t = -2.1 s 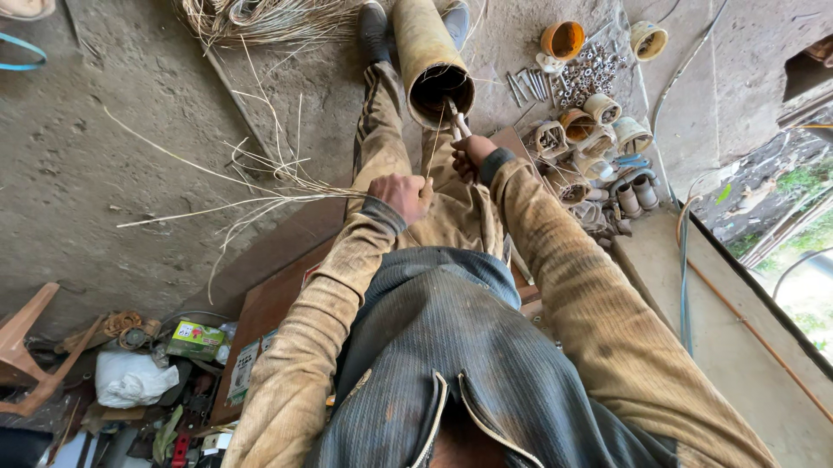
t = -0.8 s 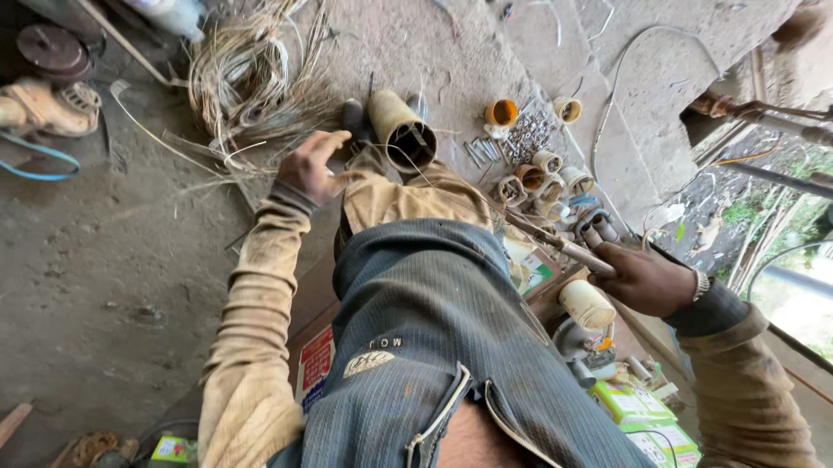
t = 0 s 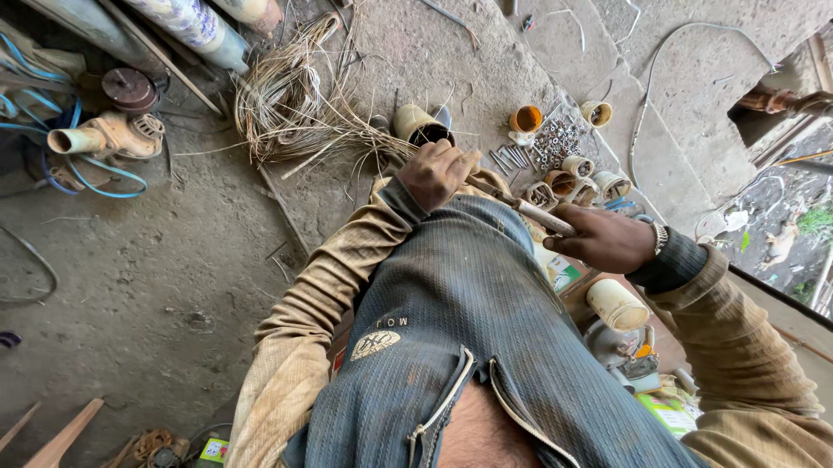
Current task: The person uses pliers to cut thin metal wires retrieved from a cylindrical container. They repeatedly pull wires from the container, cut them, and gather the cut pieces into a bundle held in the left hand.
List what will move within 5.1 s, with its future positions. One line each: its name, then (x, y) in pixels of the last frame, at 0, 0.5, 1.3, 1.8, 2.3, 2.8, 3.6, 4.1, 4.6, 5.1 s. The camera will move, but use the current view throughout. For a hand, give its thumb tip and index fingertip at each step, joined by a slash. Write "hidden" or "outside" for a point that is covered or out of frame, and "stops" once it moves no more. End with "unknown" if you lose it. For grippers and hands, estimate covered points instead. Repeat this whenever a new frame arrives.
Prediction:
metal pliers: (527, 209) (501, 191) (463, 180) (465, 186) (464, 182) (458, 193) (550, 274) (524, 233) (483, 167) (480, 175)
bundle of thin metal wires: (364, 137) (278, 181) (351, 220) (350, 243) (344, 238) (350, 225) (428, 174) (323, 227) (321, 222) (363, 211)
left hand: (468, 165)/(476, 148) (359, 151)/(351, 158) (439, 172)/(436, 168) (435, 170)/(433, 169) (433, 177)/(431, 170) (437, 178)/(436, 174) (495, 232)/(498, 210) (408, 203)/(399, 204) (408, 203)/(402, 203) (404, 188)/(400, 194)
right hand: (552, 246)/(553, 229) (511, 224)/(509, 187) (472, 217)/(476, 196) (471, 207)/(464, 206) (469, 199)/(462, 198) (463, 215)/(466, 221) (575, 308)/(569, 302) (539, 265)/(518, 255) (489, 199)/(480, 191) (491, 204)/(484, 196)

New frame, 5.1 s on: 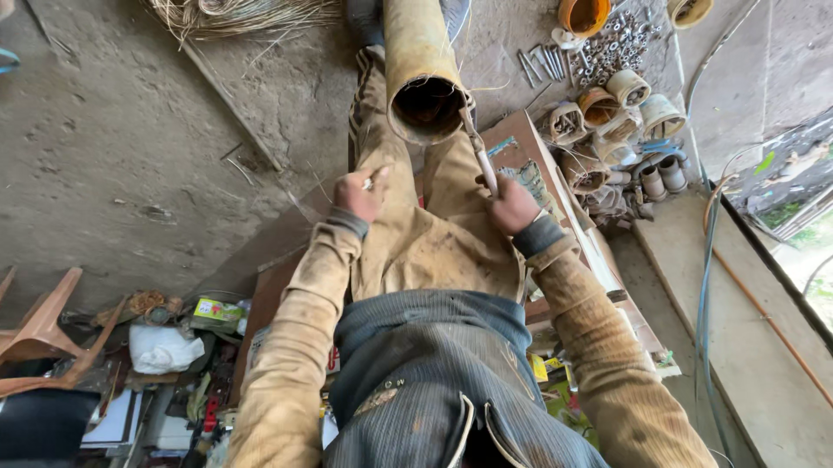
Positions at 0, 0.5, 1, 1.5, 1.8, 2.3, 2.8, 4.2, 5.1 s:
metal pliers: (479, 148) (438, 168) (460, 163) (456, 166) (448, 154) (433, 150) (447, 145) (465, 151) (507, 300)
bundle of thin metal wires: (325, 198) (296, 202) (318, 184) (304, 190) (286, 189) (289, 191) (298, 174) (306, 164) (400, 186)
left hand: (379, 168)/(374, 169) (412, 145)/(413, 133) (426, 100)/(424, 101) (408, 108)/(404, 106) (413, 100)/(401, 95) (402, 106)/(392, 106) (408, 122)/(409, 109) (422, 125)/(421, 111) (475, 263)/(472, 234)
right hand: (488, 192)/(480, 176) (436, 217)/(428, 205) (461, 217)/(450, 202) (461, 208)/(449, 197) (458, 199)/(446, 190) (446, 192)/(444, 183) (451, 173)/(437, 170) (483, 185)/(487, 156) (527, 350)/(515, 303)

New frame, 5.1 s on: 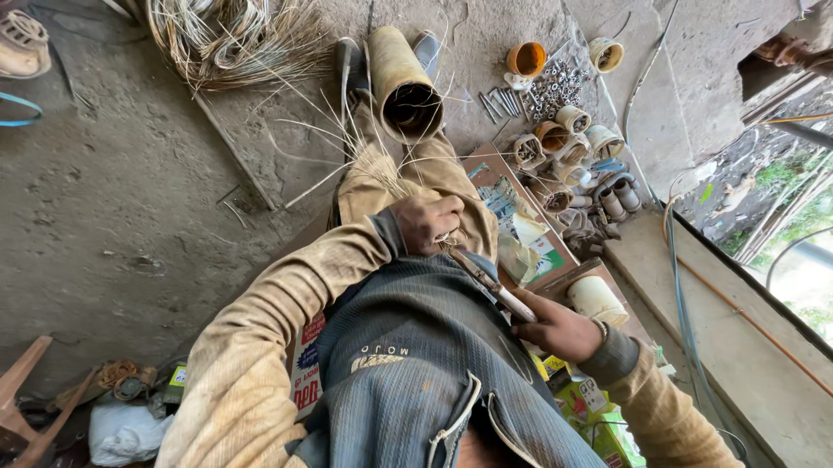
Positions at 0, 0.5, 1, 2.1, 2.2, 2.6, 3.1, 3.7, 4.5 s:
metal pliers: (495, 287) (472, 166) (464, 133) (481, 209) (482, 183) (454, 161) (468, 216) (507, 191) (420, 155)
bundle of thin metal wires: (388, 179) (201, 246) (290, 269) (332, 226) (319, 217) (313, 224) (319, 209) (355, 177) (353, 187)
left hand: (461, 248)/(456, 223) (247, 213)/(237, 234) (319, 247)/(308, 262) (351, 213)/(341, 222) (371, 201)/(361, 206) (336, 208)/(329, 216) (357, 197)/(347, 195) (382, 167)/(383, 164) (398, 168)/(396, 170)
right hand: (517, 332)/(503, 291) (480, 195)/(479, 177) (460, 144)/(464, 149) (484, 223)/(480, 215) (486, 217)/(478, 211) (459, 187)/(465, 188) (477, 244)/(475, 235) (505, 223)/(496, 214) (417, 176)/(417, 183)

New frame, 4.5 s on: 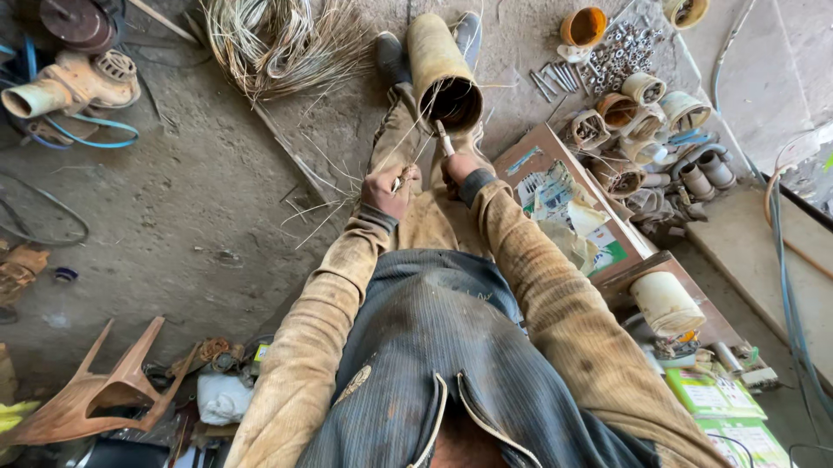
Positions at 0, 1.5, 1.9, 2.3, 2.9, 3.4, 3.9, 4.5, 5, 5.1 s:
metal pliers: (445, 142) (482, 172) (384, 198) (316, 230) (341, 263) (337, 261) (343, 255) (334, 211) (296, 250) (289, 317)
bundle of thin metal wires: (364, 192) (299, 210) (355, 212) (323, 231) (350, 263) (352, 261) (355, 253) (346, 205) (313, 214) (308, 246)
left hand: (409, 169)/(408, 170) (321, 184)/(331, 185) (372, 202)/(379, 194) (334, 222)/(331, 208) (352, 262)/(352, 257) (351, 257)/(348, 249) (356, 256)/(353, 249) (353, 203)/(350, 199) (330, 214)/(326, 199) (330, 251)/(326, 220)
right hand: (443, 164)/(444, 172) (487, 203)/(477, 193) (414, 241)/(411, 223) (381, 228)/(376, 220) (462, 145)/(466, 126) (469, 158)/(480, 145) (461, 134)/(472, 124) (519, 211)/(531, 219) (528, 361)/(534, 294) (546, 407)/(523, 335)

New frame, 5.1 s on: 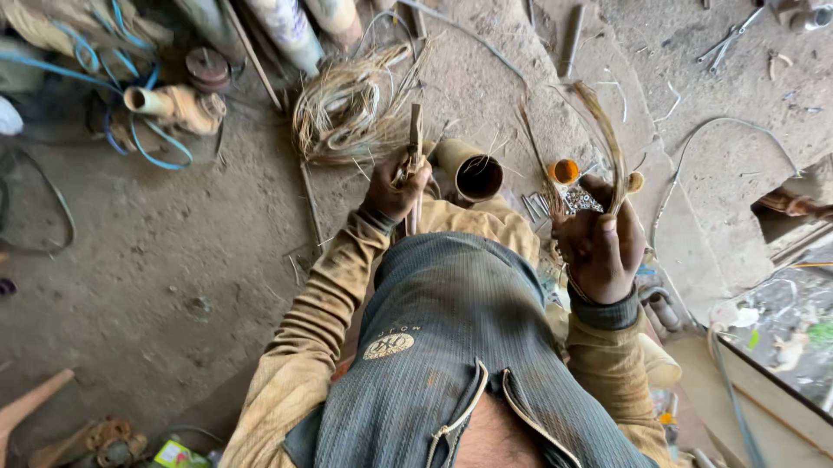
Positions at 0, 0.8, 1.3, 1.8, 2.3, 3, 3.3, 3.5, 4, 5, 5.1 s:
metal pliers: (414, 156) (558, 248) (557, 264) (737, 392) (611, 452) outside stops
bundle of thin metal wires: (406, 166) (543, 205) (553, 200) (561, 264) (557, 238) (558, 244) (520, 228) (603, 240) (627, 240) (635, 259) (634, 259)
left hand: (423, 172)/(427, 151) (506, 225)/(526, 198) (501, 250)/(523, 224) (560, 284)/(566, 266) (548, 235)/(525, 234) (541, 306)/(525, 289) (550, 269)/(538, 243) (551, 244)/(580, 163) (597, 239)/(632, 180) (608, 247)/(604, 243) (609, 250)/(604, 248)
right hand: (610, 219)/(591, 178) (572, 202)/(539, 152) (553, 209)/(544, 193) (634, 306)/(625, 293) (593, 428)/(599, 444) (572, 270)/(546, 248) (647, 244)/(633, 233) (610, 263)/(623, 225) (601, 244)/(591, 233) (600, 260)/(604, 252) (600, 261)/(602, 250)

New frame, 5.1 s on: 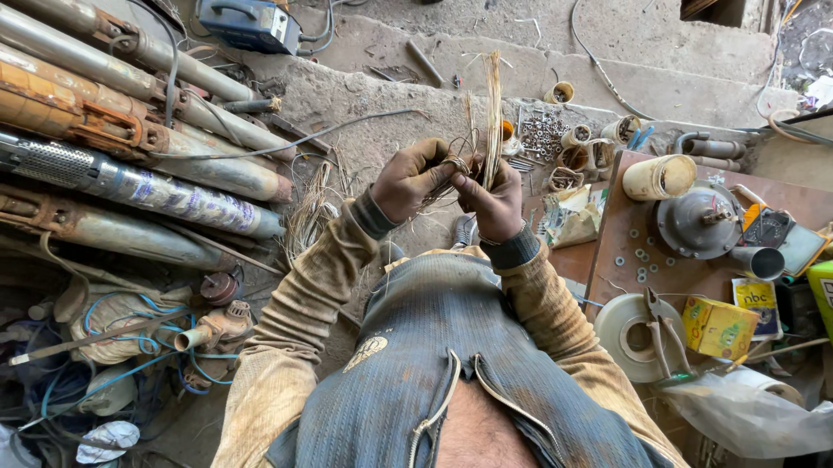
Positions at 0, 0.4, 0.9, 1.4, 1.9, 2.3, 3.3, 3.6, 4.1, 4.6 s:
bundle of thin metal wires: (478, 153) (470, 145) (460, 154) (428, 187) (448, 135) (413, 88) (384, 175) (463, 153) (498, 169) (508, 182)
left hand: (453, 164)/(454, 166) (447, 151)/(443, 147) (429, 130)/(431, 121) (427, 161)/(434, 153) (436, 74)/(421, 100) outside unknown
right hand: (458, 176)/(457, 168) (457, 164)/(456, 153) (454, 170)/(452, 150) (450, 187)/(440, 199) (424, 222)/(428, 212) (443, 190)/(438, 194) (496, 211)/(448, 215) (469, 169)/(450, 161) (487, 177)/(479, 173) (487, 191)/(481, 185)

